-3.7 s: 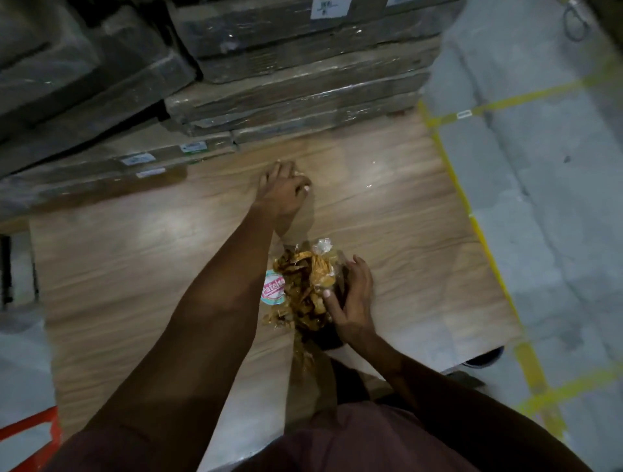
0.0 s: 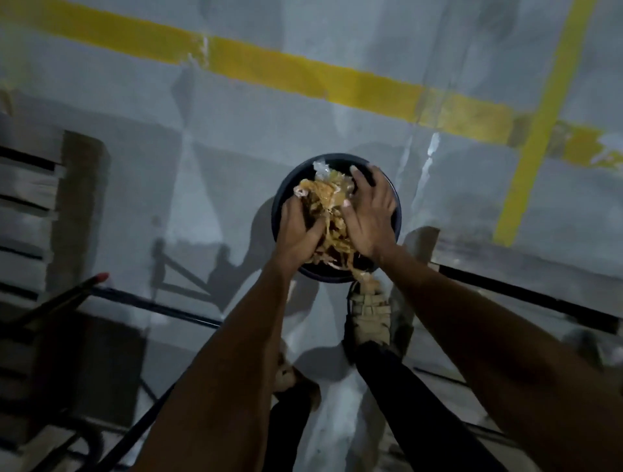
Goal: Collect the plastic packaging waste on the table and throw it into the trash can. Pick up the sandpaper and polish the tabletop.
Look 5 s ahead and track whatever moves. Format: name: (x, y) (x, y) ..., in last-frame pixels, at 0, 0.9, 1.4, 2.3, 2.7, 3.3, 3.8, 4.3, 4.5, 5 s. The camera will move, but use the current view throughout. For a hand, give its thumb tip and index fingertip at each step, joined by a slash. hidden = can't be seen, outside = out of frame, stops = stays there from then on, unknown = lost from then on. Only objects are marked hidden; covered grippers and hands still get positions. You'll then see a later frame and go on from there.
left hand: (327, 215)/(309, 195) (309, 266)/(300, 227) unknown
right hand: (346, 195)/(355, 168) (367, 216)/(373, 207) unknown

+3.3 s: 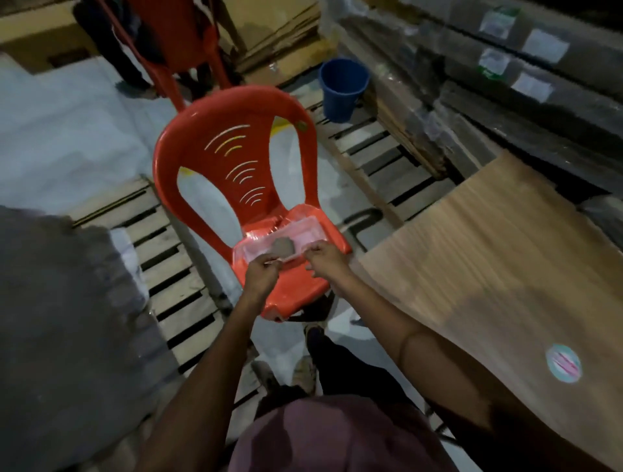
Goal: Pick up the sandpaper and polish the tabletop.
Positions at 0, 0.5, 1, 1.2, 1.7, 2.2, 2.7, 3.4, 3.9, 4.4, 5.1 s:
grey-brown piece of sandpaper: (282, 247) (280, 247) (277, 248) (276, 245) (311, 238) (382, 267) (487, 277) (544, 273) (531, 228) (513, 170) (528, 183)
left hand: (280, 266)/(285, 260) (273, 257)/(269, 257) (269, 253)/(269, 249) (265, 256)/(265, 250) (292, 229)/(305, 234) (389, 265)/(390, 262) (480, 261)/(477, 253) (494, 257)/(493, 242) (496, 248)/(493, 222) (488, 251)/(490, 222) (476, 226)/(475, 202)
right hand: (307, 253)/(303, 254) (286, 242)/(289, 244) (281, 243)/(285, 243) (277, 232)/(285, 241) (331, 241)/(322, 238) (389, 271)/(402, 262) (496, 289)/(522, 282) (539, 278)/(545, 275) (529, 229)/(541, 226) (509, 174)/(522, 163) (533, 186)/(544, 180)

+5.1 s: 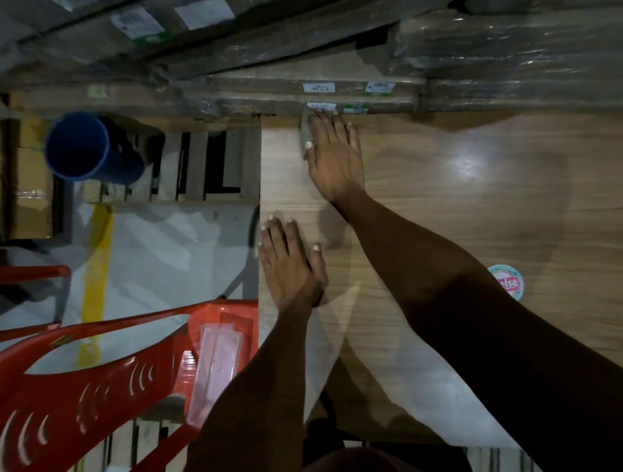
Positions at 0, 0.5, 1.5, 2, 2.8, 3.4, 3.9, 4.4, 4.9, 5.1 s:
grey-brown piece of sandpaper: (311, 132) (284, 128) (380, 132) (396, 137) (428, 136) (456, 131) (499, 139) (490, 146) (524, 145) (586, 133)
left hand: (312, 246)/(288, 221) (304, 244)/(281, 219) (324, 246)/(305, 221) (349, 267)/(329, 225) (407, 246)/(393, 221) (411, 243)/(393, 218) (411, 244)/(395, 217) (493, 228)/(470, 207) (507, 231)/(488, 207) (505, 232)/(488, 207)
right hand: (315, 143)/(319, 118) (287, 143)/(286, 116) (376, 149)/(390, 123) (389, 154)/(407, 126) (429, 153)/(434, 124) (454, 152)/(461, 121) (499, 157)/(507, 126) (497, 163)/(493, 134) (525, 160)/(531, 130) (577, 148)/(599, 124)

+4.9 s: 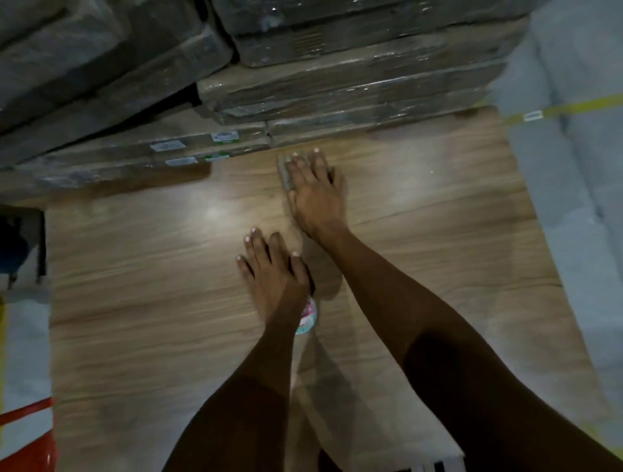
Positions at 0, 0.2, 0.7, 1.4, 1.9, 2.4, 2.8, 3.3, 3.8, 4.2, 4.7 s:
grey-brown piece of sandpaper: (291, 175) (344, 155) (387, 143) (418, 136) (452, 131) (494, 135) (479, 148) (463, 154) (414, 168) (359, 180) (323, 191)
left hand: (293, 258)/(274, 238) (292, 258)/(274, 238) (384, 230)/(375, 212) (387, 228)/(371, 204) (387, 229)/(371, 205) (386, 229)/(372, 206) (388, 230)/(373, 206) (386, 227)/(351, 210) (308, 261)/(298, 236) (294, 268)/(278, 244) (293, 271)/(280, 246)
right hand: (294, 189)/(295, 161) (339, 169)/(354, 145) (386, 155)/(391, 130) (419, 152)/(422, 125) (442, 143)/(452, 127) (483, 151)/(496, 131) (469, 169)/(479, 144) (448, 177)/(463, 152) (412, 189)/(418, 161) (361, 200)/(362, 171) (326, 214)/(329, 184)

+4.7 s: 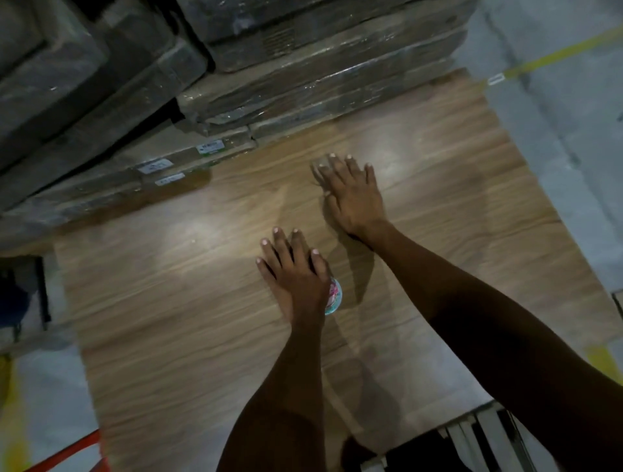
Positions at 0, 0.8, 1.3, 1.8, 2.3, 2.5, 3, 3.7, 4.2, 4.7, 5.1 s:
grey-brown piece of sandpaper: (324, 175) (278, 188) (267, 188) (184, 228) (132, 243) (131, 244) (95, 255) (93, 297) (103, 313) (138, 298) (186, 284)
left hand: (311, 255)/(294, 234) (304, 264)/(292, 245) (201, 327)/(173, 303) (195, 325)/(155, 310) (178, 331)/(140, 320) (152, 367)/(123, 344) (140, 367)/(101, 359) (124, 384)/(97, 367) (132, 412)/(103, 395) (164, 409)/(144, 379) (162, 411)/(143, 382)
right hand: (331, 196)/(328, 168) (282, 210)/(279, 180) (260, 207)/(269, 179) (188, 249)/(180, 216) (141, 266)/(131, 235) (140, 265)/(131, 235) (98, 279)/(97, 244) (102, 319)/(89, 288) (111, 335)/(99, 302) (138, 325)/(141, 288) (178, 308)/(187, 274)

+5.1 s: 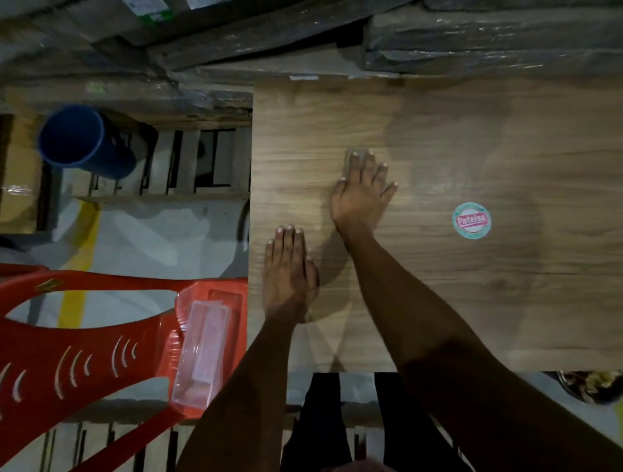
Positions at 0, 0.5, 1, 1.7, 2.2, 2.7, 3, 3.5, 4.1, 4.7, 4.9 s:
grey-brown piece of sandpaper: (357, 165) (381, 164) (426, 160) (494, 162) (540, 168) (586, 171) (567, 172) outside outside outside outside
left hand: (305, 258)/(294, 231) (339, 250)/(313, 229) (399, 243)/(375, 217) (460, 228)/(435, 203) (485, 236)/(472, 206) (487, 233)/(474, 206) (492, 230)/(477, 202) (594, 232)/(563, 203) (592, 227)/(565, 199) (591, 230)/(565, 201) (580, 236)/(564, 207)
right hand: (343, 183)/(358, 159) (371, 183)/(381, 157) (427, 179)/(431, 155) (489, 180)/(493, 157) (533, 183)/(538, 163) (570, 183)/(584, 164) (568, 186)/(566, 164) outside outside outside outside

